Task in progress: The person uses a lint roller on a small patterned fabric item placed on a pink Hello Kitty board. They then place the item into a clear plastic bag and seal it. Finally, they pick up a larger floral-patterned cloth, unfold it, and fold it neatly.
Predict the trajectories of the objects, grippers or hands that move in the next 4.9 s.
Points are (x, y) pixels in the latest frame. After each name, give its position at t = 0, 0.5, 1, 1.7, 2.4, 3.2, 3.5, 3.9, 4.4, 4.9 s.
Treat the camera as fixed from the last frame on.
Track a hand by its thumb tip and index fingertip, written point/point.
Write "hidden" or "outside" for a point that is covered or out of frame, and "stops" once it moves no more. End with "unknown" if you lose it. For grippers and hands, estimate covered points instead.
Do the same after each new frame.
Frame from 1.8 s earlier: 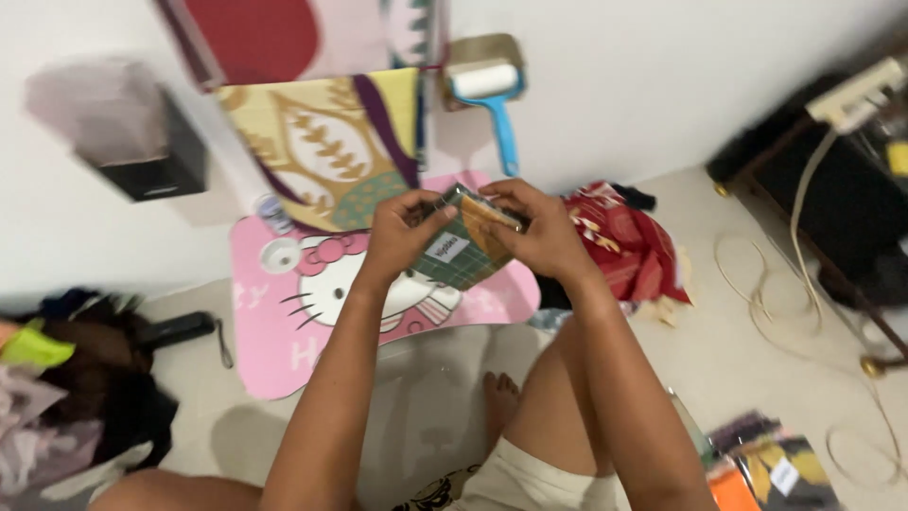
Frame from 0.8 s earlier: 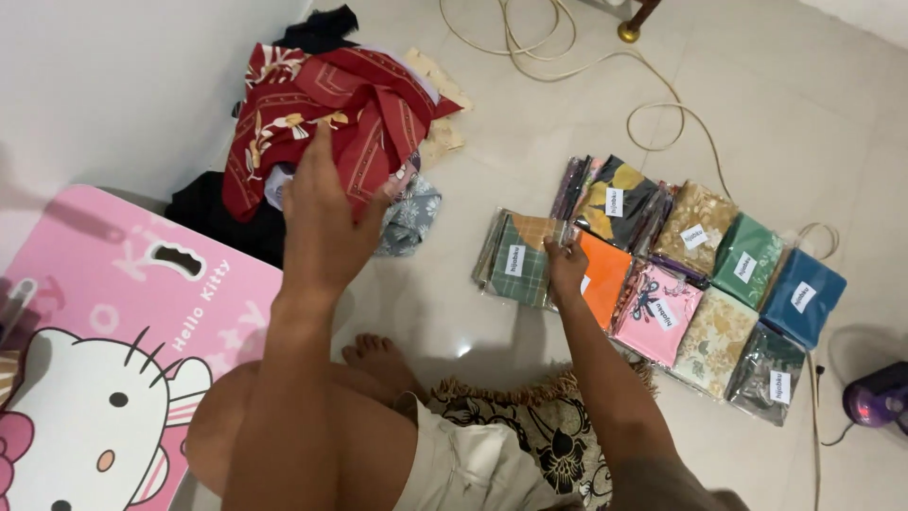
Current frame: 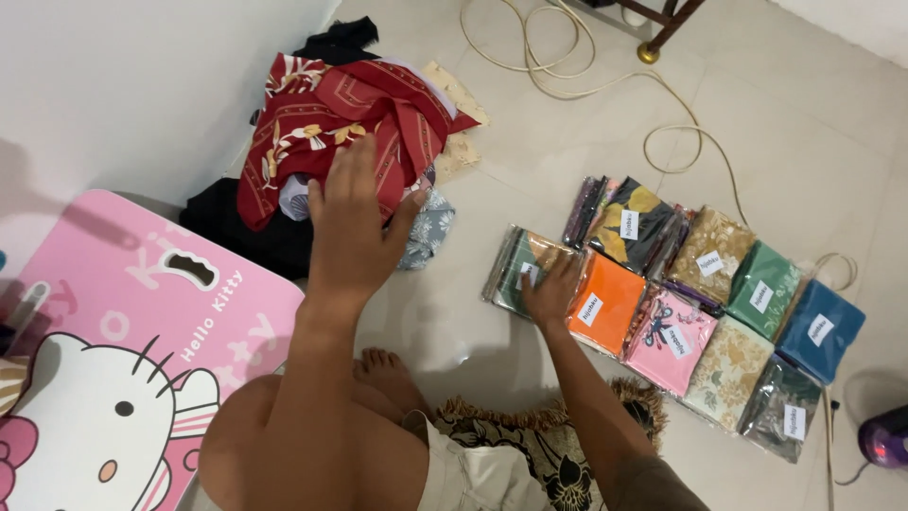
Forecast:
lavender floral cloth: (294, 197) (294, 197) (294, 197) (294, 197) (247, 111) (329, 95) (340, 163) (134, 310) outside outside
red patterned cloth: (355, 131) (355, 131) (361, 117) (349, 120) outside stops
left hand: (424, 192)/(373, 139) (462, 207)/(444, 180) (478, 174)/(451, 162) (463, 145)/(434, 111) (332, 82)/(280, 43) (334, 119)/(321, 84) (248, 135)/(245, 81) outside outside outside
right hand: (523, 276)/(564, 253) (471, 254)/(476, 218) (413, 170)/(418, 165) (316, 166)/(319, 168) outside (374, 56)/outside (403, 110)/(401, 95) (247, 207)/(240, 197) outside (11, 491)/(2, 484)

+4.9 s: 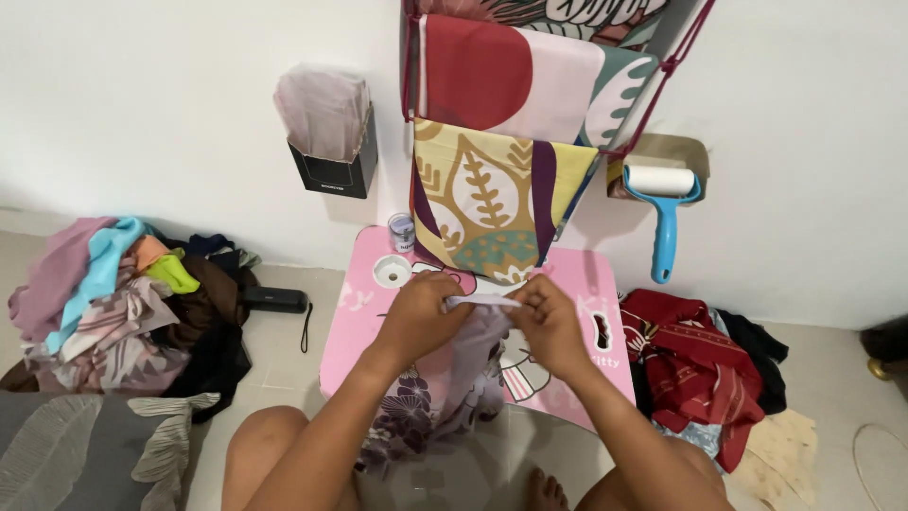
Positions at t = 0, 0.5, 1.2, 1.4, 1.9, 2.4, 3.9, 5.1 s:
lavender floral cloth: (447, 376) (462, 385) (451, 359) (462, 361) (458, 393) (452, 372) (462, 375) (469, 398)
left hand: (467, 307)/(463, 308) (418, 270)/(414, 289) (285, 238)/(290, 266) (358, 249)/(365, 273) (481, 330)/(488, 330) (458, 302)/(461, 305) (434, 331)/(443, 311) (473, 331)/(487, 316)
right hand: (509, 309)/(518, 305) (541, 371)/(527, 339) (632, 304)/(617, 299) (610, 294)/(594, 294) (535, 340)/(523, 316) (555, 317)/(540, 309) (561, 327)/(549, 313) (529, 314)/(519, 291)

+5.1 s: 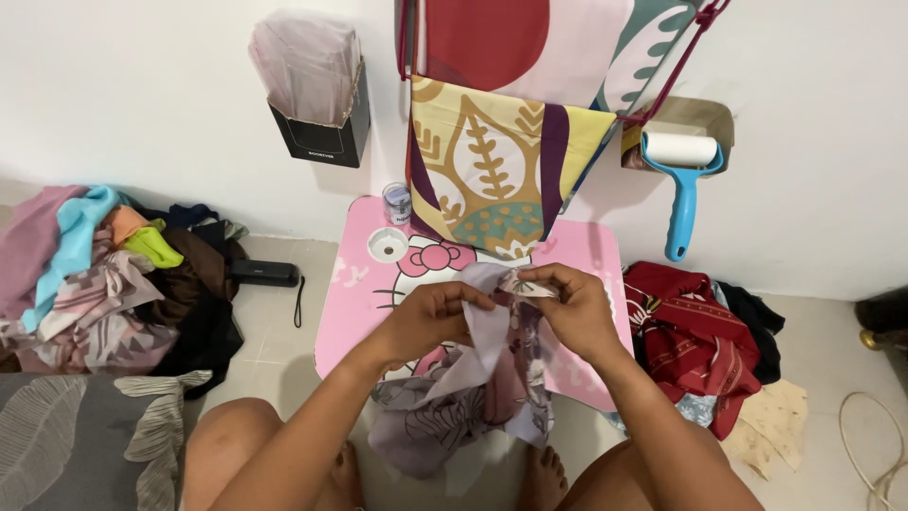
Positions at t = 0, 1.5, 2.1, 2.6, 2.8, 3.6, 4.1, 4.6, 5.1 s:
lavender floral cloth: (468, 380) (465, 387) (467, 385) (504, 359) (485, 342) (451, 340) (456, 332) (457, 342) (454, 330)
left hand: (475, 320)/(489, 303) (484, 301)/(478, 308) (481, 342)/(489, 329) (318, 265)/(318, 265) (290, 245)/(296, 239) (235, 244)/(250, 231) (236, 248)/(234, 228) (171, 264)/(166, 234) (221, 229)/(228, 214)
right hand: (534, 301)/(524, 277) (504, 300)/(496, 281) (521, 351)/(518, 343) (722, 277)/(720, 266) (673, 256)/(672, 244) (670, 260)/(669, 248) (718, 284)/(719, 273) (725, 279)/(732, 266) (715, 255)/(725, 249)

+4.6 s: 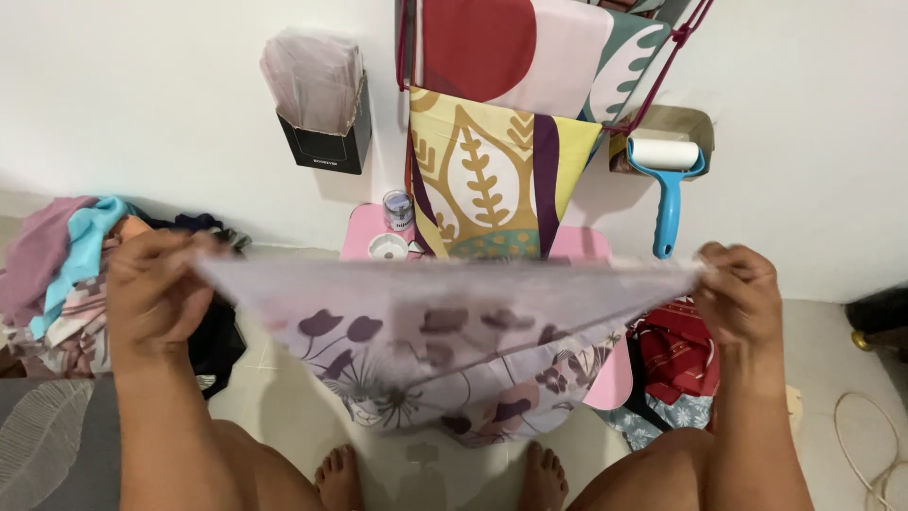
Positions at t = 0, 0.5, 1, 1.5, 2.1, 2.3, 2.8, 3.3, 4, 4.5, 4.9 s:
lavender floral cloth: (454, 338) (451, 328) (458, 347) (439, 329) (427, 373) (427, 371) (425, 371) (425, 371) (422, 358) (396, 334) (389, 329)
left hand: (182, 267)/(178, 238) (229, 234)/(235, 219) (182, 275)/(175, 251) (229, 232)/(225, 217) (495, 319)/(493, 299) (487, 314)/(487, 304) (474, 294)/(478, 293) (467, 285)/(473, 284) (426, 261)/(431, 261) (233, 209)/(242, 215) (101, 227)/(125, 232)
right hand: (710, 276)/(716, 263) (701, 254)/(709, 248) (738, 295)/(743, 287) (663, 253)/(676, 229) (494, 310)/(498, 280) (494, 303)/(500, 279) (479, 324)/(496, 314) (474, 326)/(481, 321) (475, 334)/(479, 341) (499, 345)/(495, 340) (549, 325)/(547, 316)

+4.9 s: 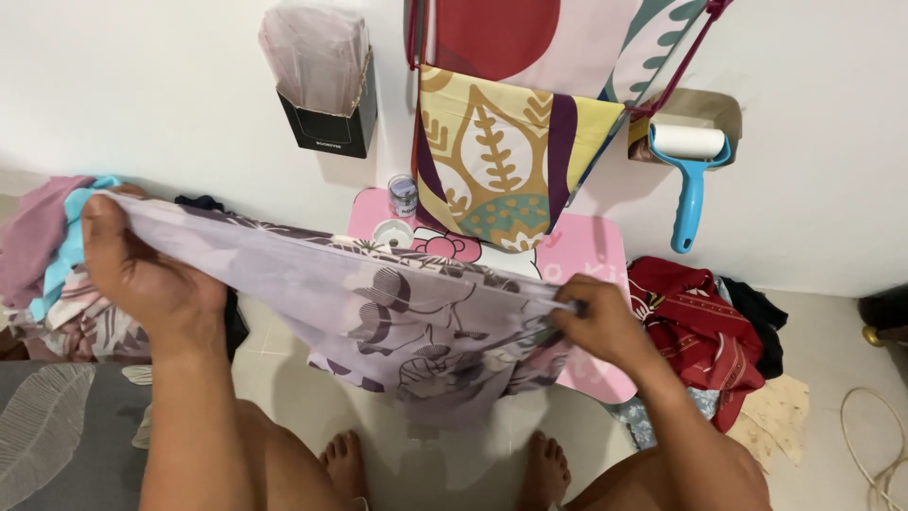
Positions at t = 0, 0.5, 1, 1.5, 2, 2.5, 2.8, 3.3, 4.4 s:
lavender floral cloth: (397, 319) (399, 336) (409, 333) (462, 346) (487, 360) (480, 354) (459, 345) (442, 339) (461, 346)
left hand: (96, 209)/(122, 214) (6, 223)/(35, 221) outside/(27, 216) (414, 282)/(413, 265) (492, 332)/(505, 299) (485, 312)/(497, 305) (452, 285)/(464, 273) (430, 265)/(439, 254) (366, 283)/(372, 272)
right hand: (560, 318)/(557, 308) (624, 340)/(615, 334) (728, 304)/(710, 295) (584, 315)/(568, 307) (544, 327)/(530, 321) (539, 320)/(527, 313) (532, 330)/(527, 326) (496, 347)/(488, 338) (595, 335)/(597, 332)

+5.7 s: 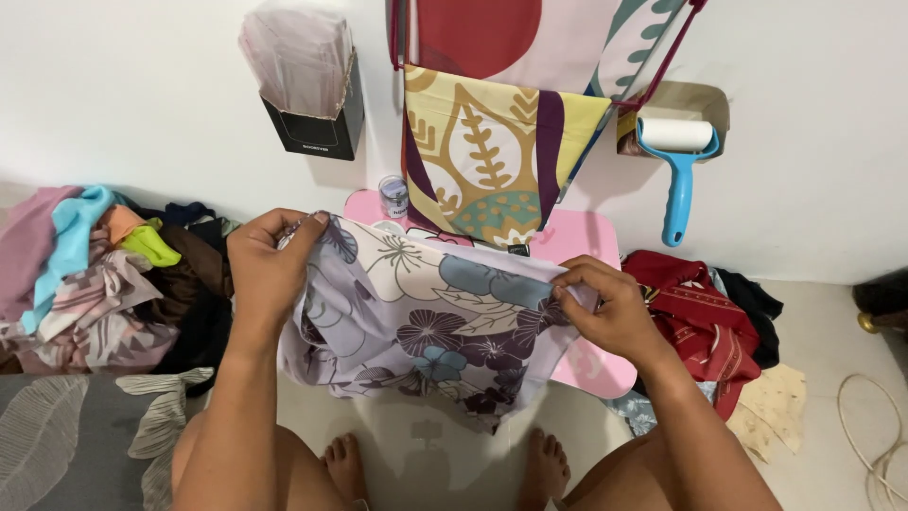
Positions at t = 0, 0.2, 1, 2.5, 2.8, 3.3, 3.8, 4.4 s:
lavender floral cloth: (433, 319) (433, 314) (426, 312) (445, 339) (459, 343) (442, 324) (443, 330) (454, 334)
left hand: (322, 220)/(321, 228) (323, 217)/(321, 228) (310, 212)/(308, 228) (283, 336)/(275, 334) (307, 305)/(314, 293) (313, 258)/(313, 269) (305, 250)/(305, 262) (284, 244)/(293, 254)
right hand: (557, 294)/(556, 292) (565, 303)/(565, 300) (579, 288)/(579, 283) (674, 287)/(670, 289) (670, 258)/(664, 250) (644, 249)/(643, 237) (636, 263)/(638, 250) (670, 282)/(669, 275)

